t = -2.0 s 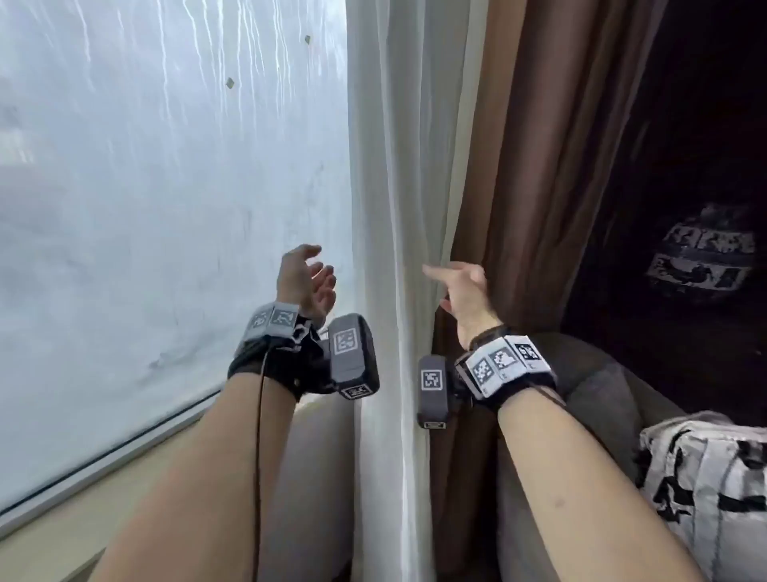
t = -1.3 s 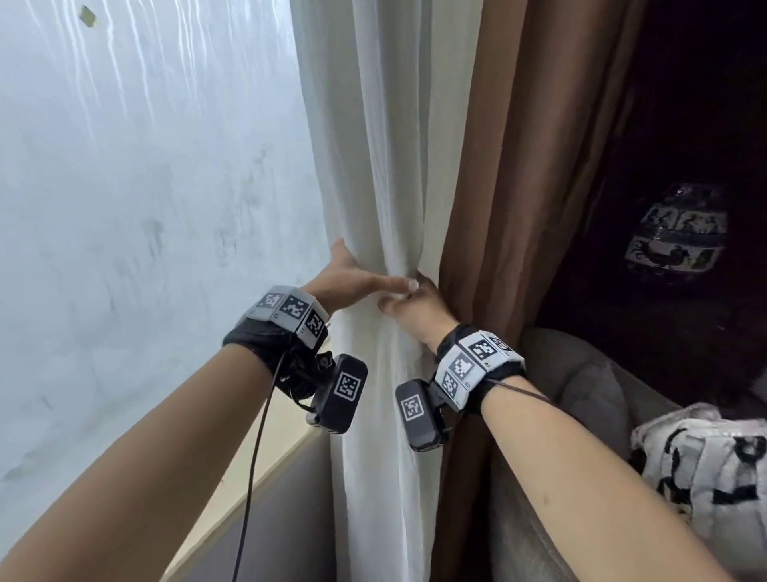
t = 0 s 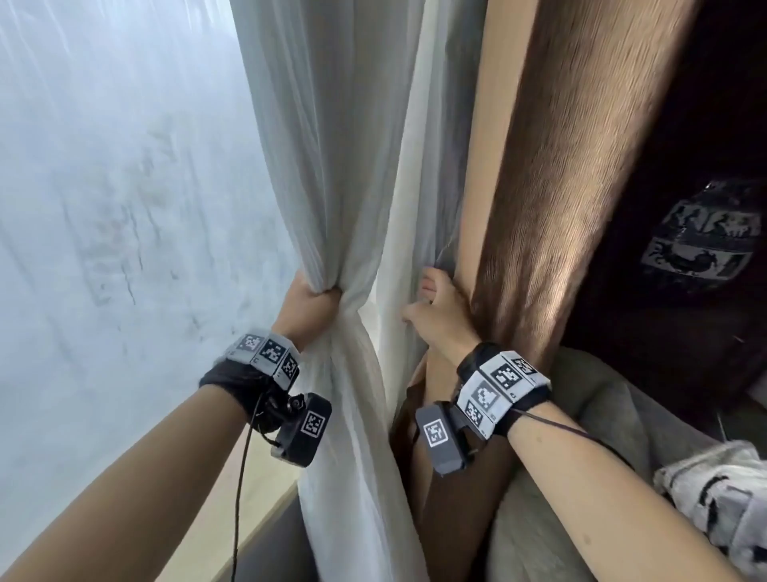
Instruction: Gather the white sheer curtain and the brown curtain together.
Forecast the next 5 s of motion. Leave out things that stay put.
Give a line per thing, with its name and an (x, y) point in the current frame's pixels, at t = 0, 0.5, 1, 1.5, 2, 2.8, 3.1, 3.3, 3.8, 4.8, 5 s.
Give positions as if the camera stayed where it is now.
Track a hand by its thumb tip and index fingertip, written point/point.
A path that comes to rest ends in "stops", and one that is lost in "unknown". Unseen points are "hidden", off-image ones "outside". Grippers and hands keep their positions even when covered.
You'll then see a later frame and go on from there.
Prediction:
white sheer curtain: (336, 252) (358, 243) (355, 256) (330, 265) (385, 275) (442, 282) (436, 282) (413, 278) (437, 281) (395, 254) (394, 255)
brown curtain: (527, 240) (527, 240) (527, 240) (517, 253) (543, 267) (535, 269) (542, 274) (527, 272) (536, 264) (496, 251) (499, 243)
left hand: (339, 289)/(342, 270) (369, 313)/(371, 305) (371, 313)/(367, 291) (345, 318)/(336, 304) (403, 315)/(386, 300) (464, 349)/(468, 316) (460, 337)/(451, 302) (443, 326)/(430, 294) (471, 344)/(468, 311) (431, 309)/(412, 281) (432, 312)/(416, 281)
right hand: (400, 311)/(421, 270) (382, 289)/(386, 281) (373, 317)/(374, 304) (421, 306)/(419, 257) (478, 334)/(476, 329) (454, 348)/(452, 312) (510, 373)/(518, 344) (534, 363)/(531, 341) (496, 297)/(511, 271) (456, 272)/(521, 258) (459, 262)/(474, 248)

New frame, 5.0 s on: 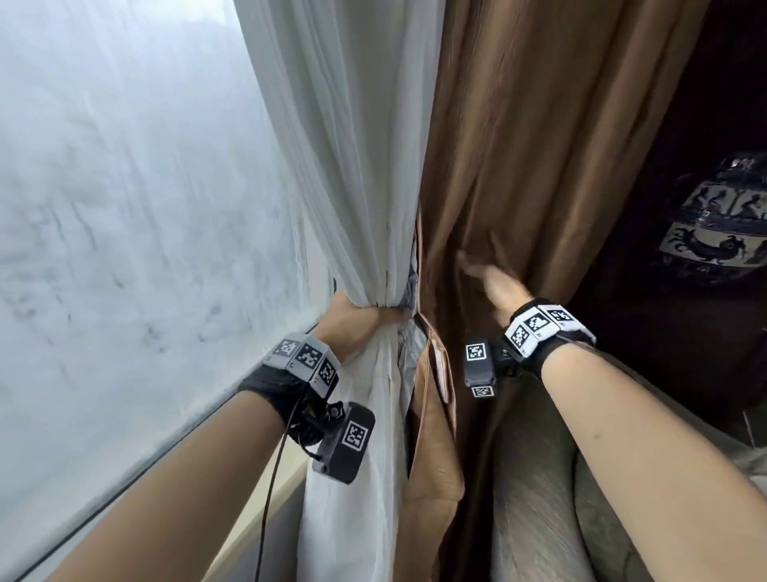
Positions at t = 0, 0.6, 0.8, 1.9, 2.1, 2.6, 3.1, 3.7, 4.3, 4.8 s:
white sheer curtain: (369, 252) (370, 257) (384, 263) (444, 253) (447, 253) (419, 216) (423, 216) (451, 215) (416, 205) (408, 204)
brown curtain: (497, 234) (489, 240) (499, 247) (552, 244) (555, 237) (526, 208) (520, 208) (535, 209) (521, 189) (500, 189)
left hand: (414, 316)/(396, 281) (407, 313)/(397, 284) (422, 312)/(404, 282) (478, 304)/(461, 273) (479, 308)/(472, 275) (448, 261)/(439, 241) (456, 284)/(456, 261) (513, 266)/(472, 239) (457, 268)/(455, 242) (458, 273)/(451, 248)
right hand: (447, 257)/(467, 241) (430, 255)/(413, 275) (441, 285)/(430, 276) (481, 301)/(477, 281) (481, 300)/(484, 283) (460, 262)/(495, 237) (482, 239)/(500, 215) (504, 252)/(487, 243) (501, 234)/(530, 206) (503, 237)/(511, 226)

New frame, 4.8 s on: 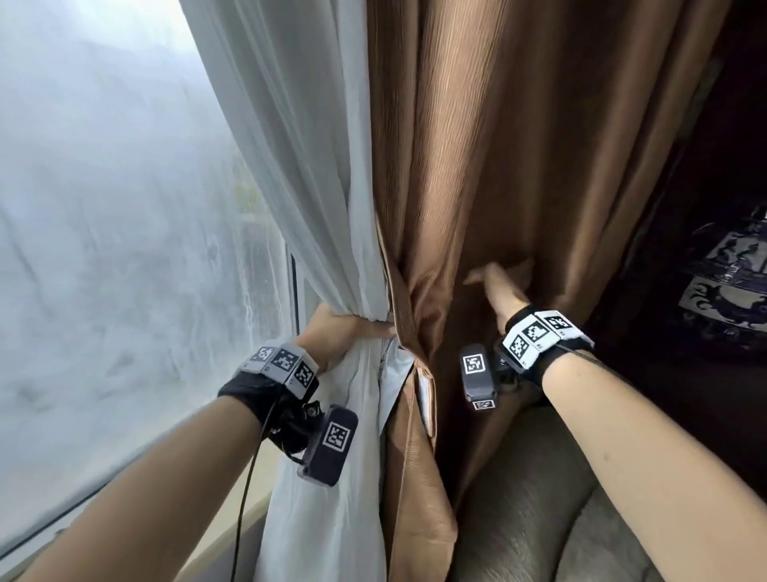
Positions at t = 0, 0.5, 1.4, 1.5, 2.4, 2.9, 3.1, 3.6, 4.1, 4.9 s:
white sheer curtain: (339, 258) (312, 263) (347, 268) (355, 270) (354, 273) (345, 266) (349, 270) (371, 262) (362, 263) (370, 271)
brown curtain: (467, 240) (446, 251) (480, 264) (477, 266) (461, 282) (451, 270) (454, 267) (469, 260) (467, 263) (456, 273)
left hand: (394, 343)/(390, 311) (363, 338)/(366, 316) (397, 332)/(388, 303) (404, 334)/(396, 308) (404, 318)/(407, 318) (382, 302)/(388, 297) (405, 340)/(402, 313) (431, 325)/(416, 303) (409, 322)/(403, 298) (424, 328)/(410, 314)
right hand: (477, 290)/(497, 273) (419, 298)/(403, 295) (450, 309)/(511, 277) (446, 316)/(480, 291) (387, 326)/(392, 315) (368, 325)/(384, 301) (403, 327)/(398, 314) (399, 323)/(400, 299) (382, 325)/(431, 311) (399, 333)/(396, 318)

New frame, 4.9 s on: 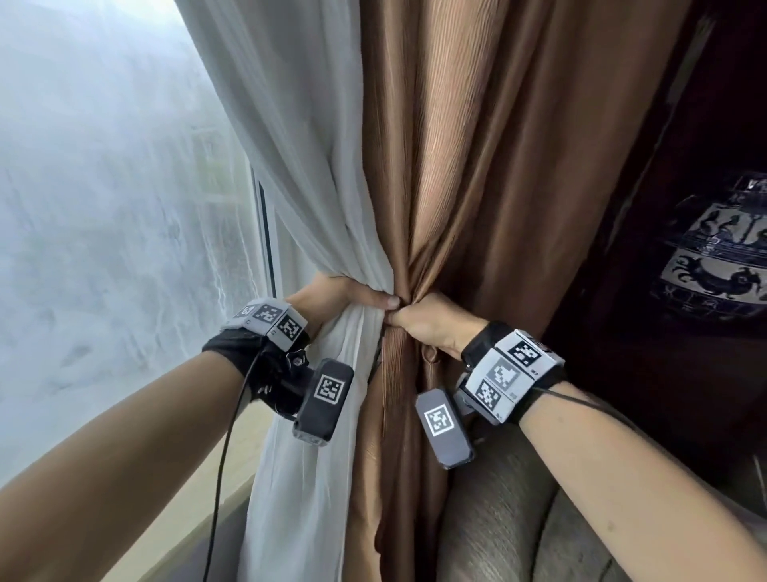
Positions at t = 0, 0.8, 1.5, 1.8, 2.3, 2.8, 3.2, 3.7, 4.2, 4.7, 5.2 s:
white sheer curtain: (345, 246) (429, 243) (469, 237) (428, 229) (363, 214) (357, 213) (353, 212) (343, 216) (346, 215) (344, 220) (359, 220)
brown curtain: (437, 246) (518, 246) (554, 237) (517, 230) (455, 216) (453, 215) (449, 211) (440, 221) (440, 216) (429, 222) (438, 228)
left hand: (403, 305)/(389, 291) (466, 307)/(469, 287) (470, 301)/(480, 294) (465, 277)/(449, 252) (432, 243)/(395, 241) (422, 258)/(396, 255) (424, 259)/(401, 254) (414, 268)/(401, 242) (433, 270)/(402, 248) (414, 265)/(392, 254) (435, 261)/(413, 239)
right hand: (378, 312)/(375, 296) (426, 320)/(434, 298) (461, 302)/(472, 290) (425, 288)/(449, 280) (389, 294)/(394, 275) (475, 256)/(550, 260) (425, 248)/(408, 255) (415, 265)/(394, 266) (414, 256)/(409, 255) (415, 248)/(404, 244) (377, 278)/(382, 255)

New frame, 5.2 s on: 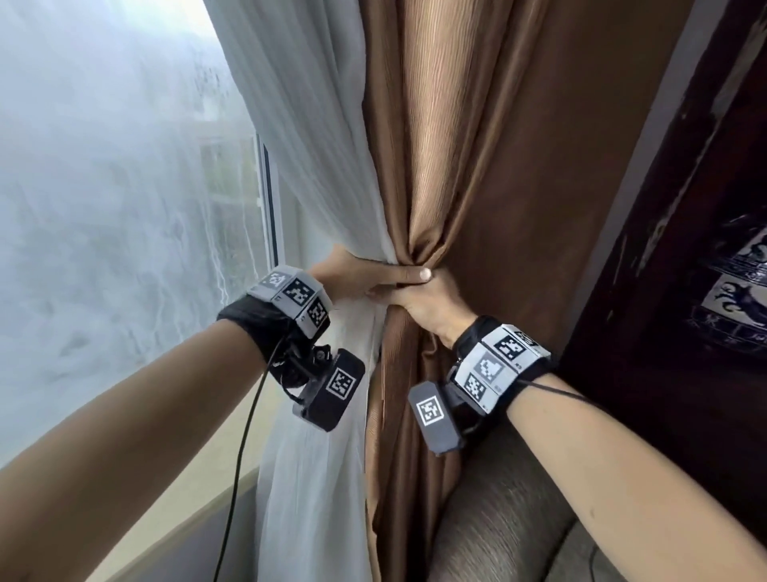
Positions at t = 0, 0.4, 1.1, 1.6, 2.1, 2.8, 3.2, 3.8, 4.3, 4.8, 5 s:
white sheer curtain: (354, 228) (353, 213) (327, 202) (330, 209) (325, 211) (323, 209) (322, 211) (353, 220) (352, 217) (333, 216) (337, 220)
brown curtain: (437, 240) (430, 231) (413, 216) (412, 220) (414, 222) (413, 220) (409, 228) (427, 232) (419, 232) (400, 231) (403, 232)
left hand: (430, 275)/(412, 250) (432, 254)/(401, 235) (413, 249)/(377, 223) (408, 237)/(374, 215) (414, 273)/(406, 245) (414, 260)/(393, 231) (406, 260)/(389, 230) (440, 233)/(381, 218) (420, 231)/(373, 213) (395, 254)/(384, 226) (401, 254)/(389, 227)
right hand: (370, 289)/(378, 266) (369, 291)/(375, 262) (460, 231)/(461, 238) (436, 227)/(409, 231) (385, 255)/(383, 259) (447, 215)/(497, 224) (442, 234)/(437, 222) (423, 266)/(408, 260) (442, 273)/(416, 255) (419, 275)/(409, 258) (412, 272)/(406, 243)

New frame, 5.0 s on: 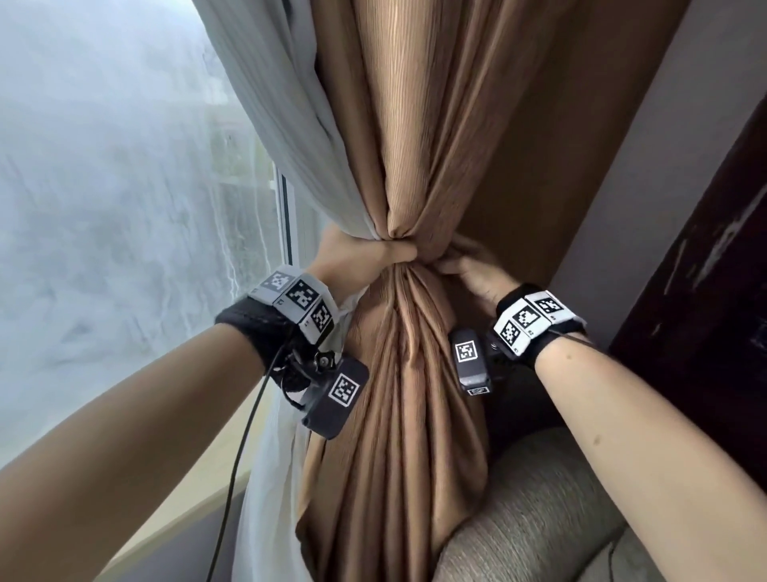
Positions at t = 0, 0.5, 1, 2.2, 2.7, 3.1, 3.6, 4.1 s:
white sheer curtain: (343, 214) (350, 209) (360, 209) (356, 211) (369, 232) (360, 226) (329, 220) (322, 220)
brown curtain: (419, 228) (434, 234) (439, 230) (433, 227) (450, 256) (433, 248) (414, 236) (406, 239)
left hand: (414, 254)/(402, 223) (415, 235)/(385, 211) (462, 263)/(423, 238) (426, 250)/(396, 225) (472, 275)/(389, 236) (423, 264)/(382, 235) (401, 269)/(382, 239) (398, 271)/(384, 238)
right hand: (428, 273)/(424, 239) (473, 266)/(476, 251) (414, 284)/(410, 262) (465, 274)/(456, 247) (430, 313)/(412, 285) (448, 300)/(443, 273) (463, 280)/(466, 282) (496, 265)/(494, 249)

